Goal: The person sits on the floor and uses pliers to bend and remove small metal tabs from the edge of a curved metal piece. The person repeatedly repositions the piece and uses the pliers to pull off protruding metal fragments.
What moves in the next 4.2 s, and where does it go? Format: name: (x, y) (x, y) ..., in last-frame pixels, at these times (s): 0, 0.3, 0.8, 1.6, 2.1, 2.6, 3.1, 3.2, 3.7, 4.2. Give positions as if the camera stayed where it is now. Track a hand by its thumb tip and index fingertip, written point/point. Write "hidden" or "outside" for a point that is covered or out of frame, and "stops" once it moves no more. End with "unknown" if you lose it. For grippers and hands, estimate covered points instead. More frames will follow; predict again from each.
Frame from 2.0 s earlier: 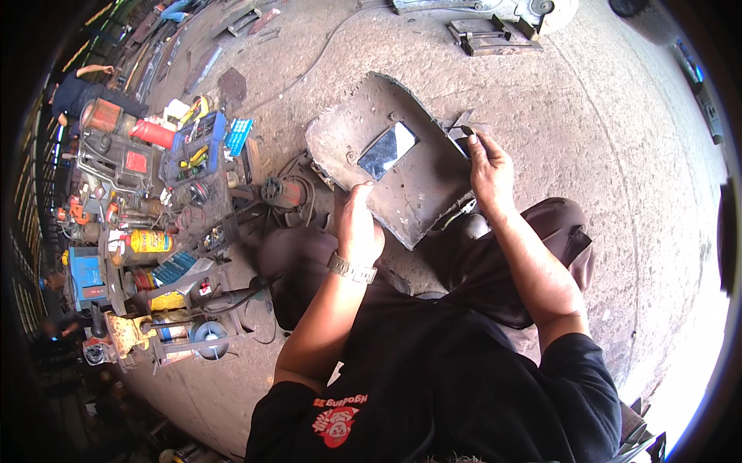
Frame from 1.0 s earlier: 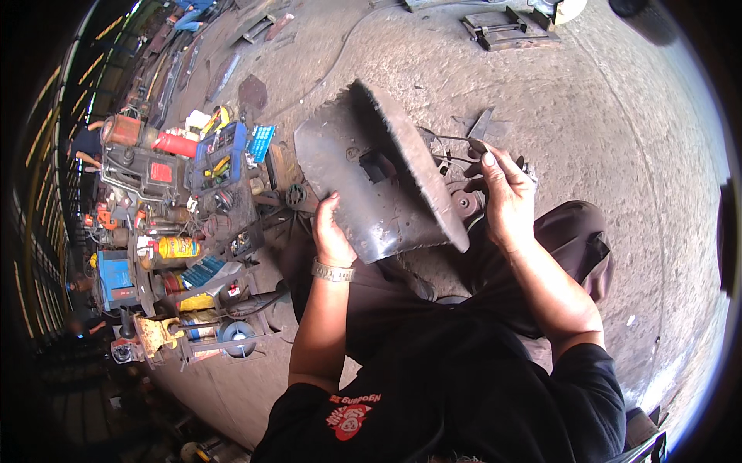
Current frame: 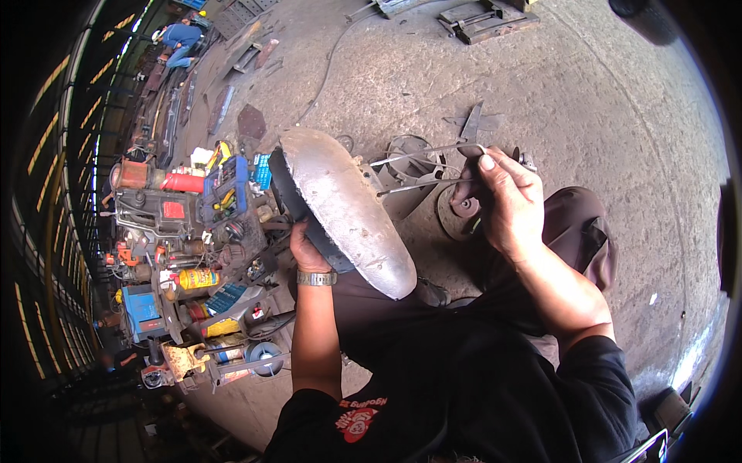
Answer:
curved grey welding shield: (342, 211) (341, 209) (343, 204) (340, 201) (339, 200) (348, 198) (325, 194) (327, 194) (329, 206) (332, 206)
U-shaped metal wire clip: (429, 167) (422, 173) (423, 178) (424, 189) (430, 187) (436, 184) (472, 148) (458, 155) (414, 184) (416, 188)
left hand: (299, 219)/(319, 196) (304, 220)/(315, 197) (304, 219)/(314, 197) (298, 210)/(297, 197) (298, 206)/(304, 204) (304, 205)/(310, 207) (286, 204)/(290, 208) (285, 207)/(289, 211) (293, 211)/(297, 203) (295, 211)/(300, 203)
right hand: (484, 162)/(461, 152) (473, 171)/(455, 156) (456, 170)/(453, 171) (456, 188)/(445, 177) (467, 181)/(457, 174) (467, 176)/(460, 167) (496, 148)/(496, 154) (491, 152)/(489, 157) (459, 205)/(450, 194) (460, 205)/(451, 194)

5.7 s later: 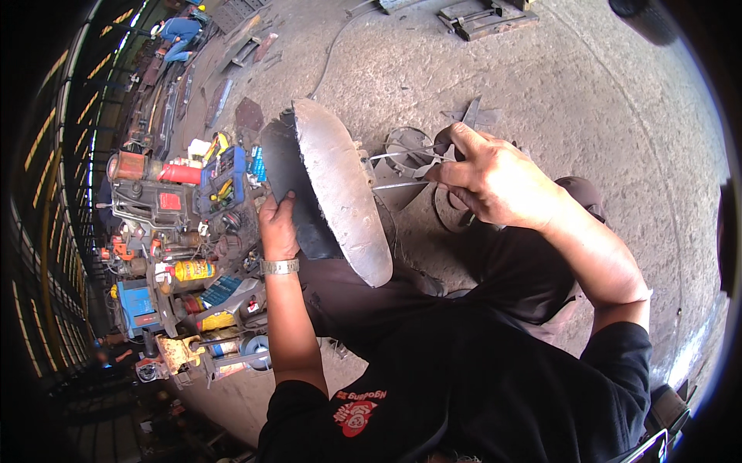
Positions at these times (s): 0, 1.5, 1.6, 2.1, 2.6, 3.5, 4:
curved grey welding shield: (328, 191) (337, 195) (335, 200) (342, 182) (369, 189) (375, 194) (380, 200)
U-shaped metal wire clip: (406, 169) (408, 179) (407, 180) (417, 172) (401, 176) (405, 180) (400, 188)
left hand: (291, 193)/(294, 182) (295, 198)/(298, 191) (293, 197)/(296, 188) (293, 193)/(296, 187) (313, 191)/(317, 196) (315, 204)/(321, 195) (320, 209)/(326, 208)
right hand: (467, 191)/(434, 176) (445, 204)/(428, 161) (444, 203)/(426, 158) (443, 195)/(432, 157) (440, 198)/(433, 160) (444, 167)/(451, 178) (443, 174)/(441, 176)

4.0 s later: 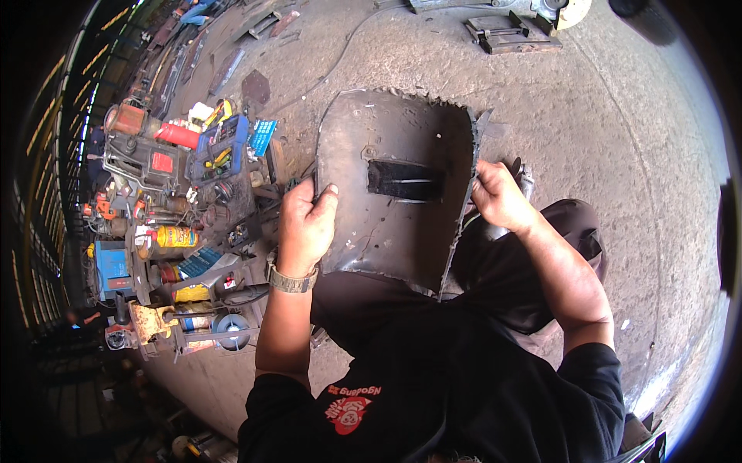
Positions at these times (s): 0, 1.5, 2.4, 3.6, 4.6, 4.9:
curved grey welding shield: (395, 189) (404, 184) (396, 183) (392, 172) (351, 163) (318, 168)
U-shaped metal wire clip: (415, 181) (415, 178) (408, 180) (404, 164) (359, 156) (328, 166)
left hand: (332, 187)/(338, 187) (350, 214)/(350, 187) (342, 211)/(344, 187) (340, 201)/(342, 178) (296, 152)/(252, 126) (295, 163)/(224, 141)
right hand: (460, 174)/(457, 176) (457, 164)/(450, 155) (458, 173)/(449, 163) (452, 184)/(469, 145) (409, 156)/(395, 152) (378, 171)/(365, 163)

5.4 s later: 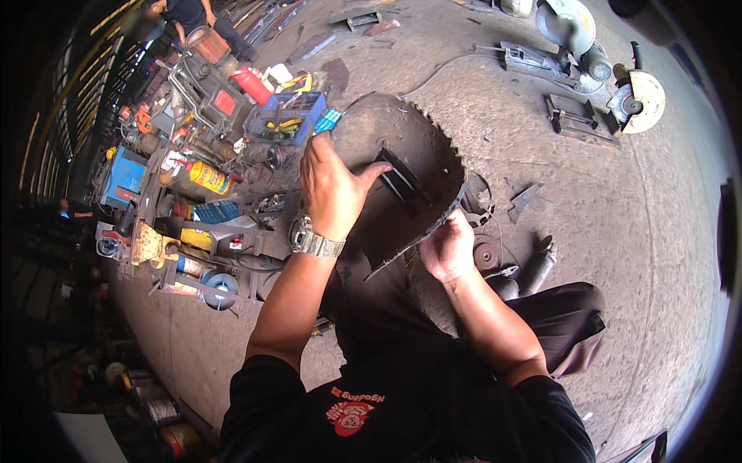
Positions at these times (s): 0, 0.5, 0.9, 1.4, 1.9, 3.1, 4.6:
curved grey welding shield: (397, 182) (390, 180) (385, 179) (379, 183) (370, 180) (374, 173) (438, 172)
U-shaped metal wire clip: (403, 182) (399, 182) (395, 183) (392, 186) (393, 188) (440, 185) (450, 170)
left hand: (384, 166)/(329, 136) (380, 163)/(322, 150) (372, 165)/(319, 154) (372, 166)/(319, 160) (367, 163)/(314, 154) (345, 143)/(338, 133) (404, 170)/(402, 151)
right hand: (444, 202)/(427, 187) (446, 195)/(424, 183) (442, 194)/(421, 180) (447, 186)/(421, 174) (445, 182)/(416, 176) (430, 207)/(443, 170) (487, 271)/(496, 274)

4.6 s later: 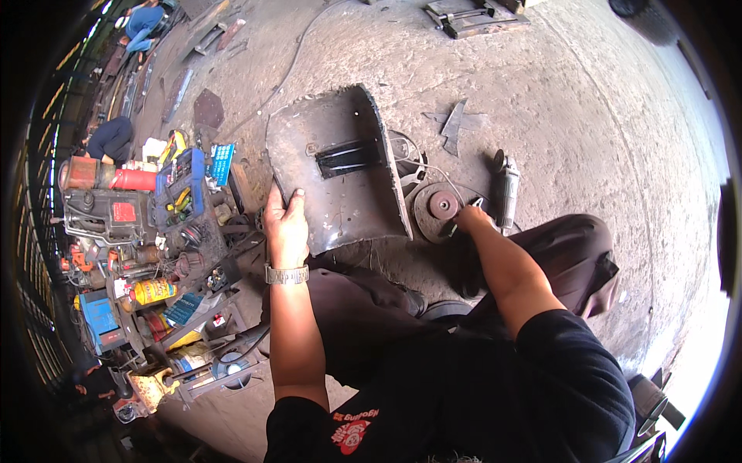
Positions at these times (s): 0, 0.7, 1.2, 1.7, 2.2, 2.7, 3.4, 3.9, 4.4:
curved grey welding shield: (339, 168) (320, 158) (320, 154) (320, 151) (327, 151) (323, 152) (338, 153) (307, 181) (309, 235)
U-shaped metal wire clip: (350, 157) (328, 149) (328, 145) (327, 141) (336, 139) (334, 140) (346, 143) (309, 171) (307, 216)
black-handled pliers: (466, 213) (471, 208) (464, 207) (450, 192) (431, 110) (407, 126) (405, 112) (372, 117) (340, 151)
right hand: (454, 219)/(464, 216) (465, 221)/(475, 221) (460, 219)/(472, 221) (449, 183)/(452, 184) (429, 133)/(436, 116) (422, 139)/(428, 121) (410, 127)/(412, 125) (381, 125)/(382, 125) (349, 152)/(345, 142)

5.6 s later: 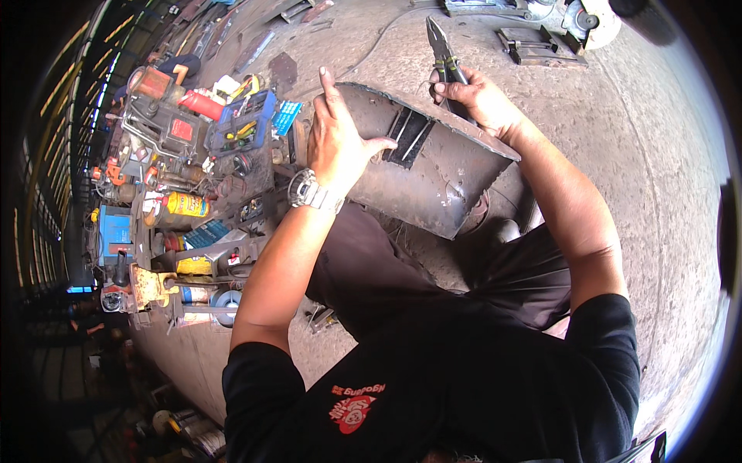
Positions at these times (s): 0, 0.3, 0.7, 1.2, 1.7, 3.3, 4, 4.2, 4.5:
curved grey welding shield: (417, 153) (414, 148) (408, 143) (243, 147) (264, 177) stops
U-shaped metal wire clip: (408, 134) (405, 131) (400, 123) (247, 128) (255, 167) stops
black-handled pliers: (446, 65) (438, 57) (436, 46) (294, 45) (313, 88) (334, 89) (328, 98) (340, 79) (349, 76)
left hand: (393, 145)/(316, 71) (387, 136)/(303, 77) (388, 132)/(296, 74) (230, 139)/(153, 85) (238, 166)/(196, 96) (240, 173)/(190, 111) (240, 175)/(193, 110) stops
right hand: (438, 87)/(432, 80) (428, 80)/(424, 73) (429, 74)/(423, 65) (289, 74)/(286, 67) (303, 112)/(301, 105) (340, 118)/(344, 105) (339, 120)/(336, 107) (342, 114)/(341, 100) (352, 112)/(352, 96)

